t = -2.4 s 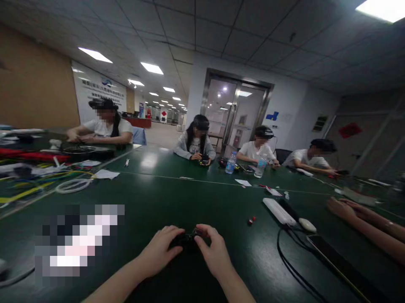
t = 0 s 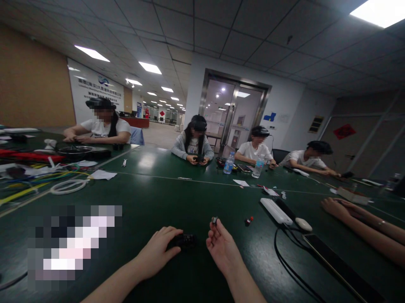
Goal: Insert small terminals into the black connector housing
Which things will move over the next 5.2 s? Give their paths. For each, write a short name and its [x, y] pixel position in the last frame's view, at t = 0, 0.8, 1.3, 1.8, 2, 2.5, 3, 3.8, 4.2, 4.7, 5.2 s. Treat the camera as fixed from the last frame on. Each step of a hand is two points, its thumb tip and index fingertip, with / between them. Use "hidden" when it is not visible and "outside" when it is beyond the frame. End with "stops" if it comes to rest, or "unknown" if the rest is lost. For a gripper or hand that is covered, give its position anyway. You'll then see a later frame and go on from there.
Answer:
small metal terminal: [215, 221] [216, 220] [216, 220] [217, 219] [217, 219] [216, 219] [216, 220] [217, 221] [217, 221] [208, 223] [201, 229]
right hand: [217, 220]/[214, 221] [219, 219]/[218, 218] [219, 219]/[218, 217] [219, 219]/[217, 219] [219, 219]/[216, 219] [219, 219]/[215, 216] [219, 219]/[215, 217] [220, 218]/[215, 217] [221, 218]/[216, 217] [209, 225]/[209, 220] [189, 250]/[187, 242]

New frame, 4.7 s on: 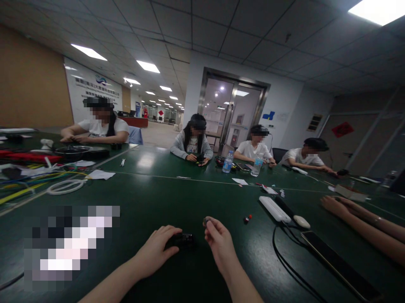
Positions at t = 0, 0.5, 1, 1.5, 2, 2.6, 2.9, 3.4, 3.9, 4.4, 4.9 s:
small metal terminal: [206, 221] [199, 228] [192, 235] [185, 241] stops
right hand: [208, 223]/[207, 219] [187, 249]/[185, 241] [188, 249]/[182, 242] [191, 252]/[185, 237] [189, 252]/[184, 237] [189, 250]/[184, 239] [190, 251]/[185, 238] [189, 251]/[185, 241] stops

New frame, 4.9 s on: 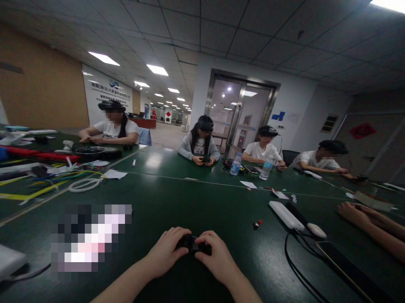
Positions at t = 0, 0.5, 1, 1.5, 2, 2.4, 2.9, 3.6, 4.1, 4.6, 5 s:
small metal terminal: [195, 244] [195, 245] [195, 244] [195, 245] [196, 241] [211, 225] [222, 223] [225, 220] stops
right hand: [199, 256]/[194, 246] [198, 256]/[194, 245] [198, 256]/[195, 246] [197, 256]/[195, 246] [198, 248]/[197, 240] [215, 226]/[213, 220] [224, 223]/[221, 222] [228, 221]/[226, 217] stops

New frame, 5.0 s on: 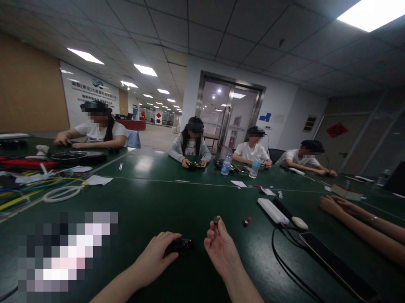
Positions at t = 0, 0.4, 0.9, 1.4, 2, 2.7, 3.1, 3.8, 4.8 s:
small metal terminal: [216, 221] [217, 221] [217, 220] [217, 222] [216, 222] [216, 223] [216, 223] [217, 223] [189, 239]
right hand: [219, 220]/[218, 218] [219, 220]/[218, 218] [220, 220]/[216, 219] [221, 220]/[216, 219] [220, 221]/[216, 219] [220, 221]/[216, 219] [218, 222]/[215, 220] [219, 221]/[215, 219] [190, 242]/[190, 234]

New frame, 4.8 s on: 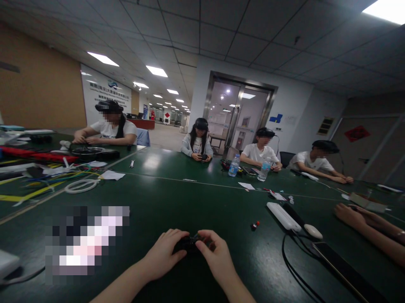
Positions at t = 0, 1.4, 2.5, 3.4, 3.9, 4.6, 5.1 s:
small metal terminal: [196, 238] [192, 246] [194, 241] [192, 245] stops
right hand: [198, 242]/[198, 234] [196, 254]/[190, 245] [197, 256]/[196, 235] [196, 258]/[196, 237] [196, 259]/[194, 238] [194, 259]/[192, 248] [195, 255]/[192, 246]

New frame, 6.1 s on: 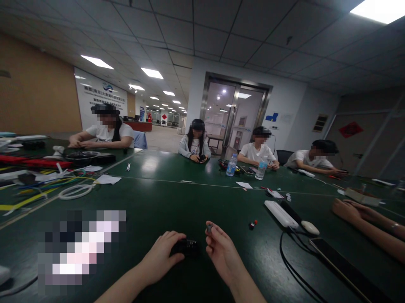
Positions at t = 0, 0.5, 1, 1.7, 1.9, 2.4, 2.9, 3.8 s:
small metal terminal: [209, 228] [215, 225] [217, 225] [217, 224] stops
right hand: [212, 228]/[208, 223] [218, 224]/[214, 222] [220, 223]/[216, 222] [222, 222]/[217, 222] stops

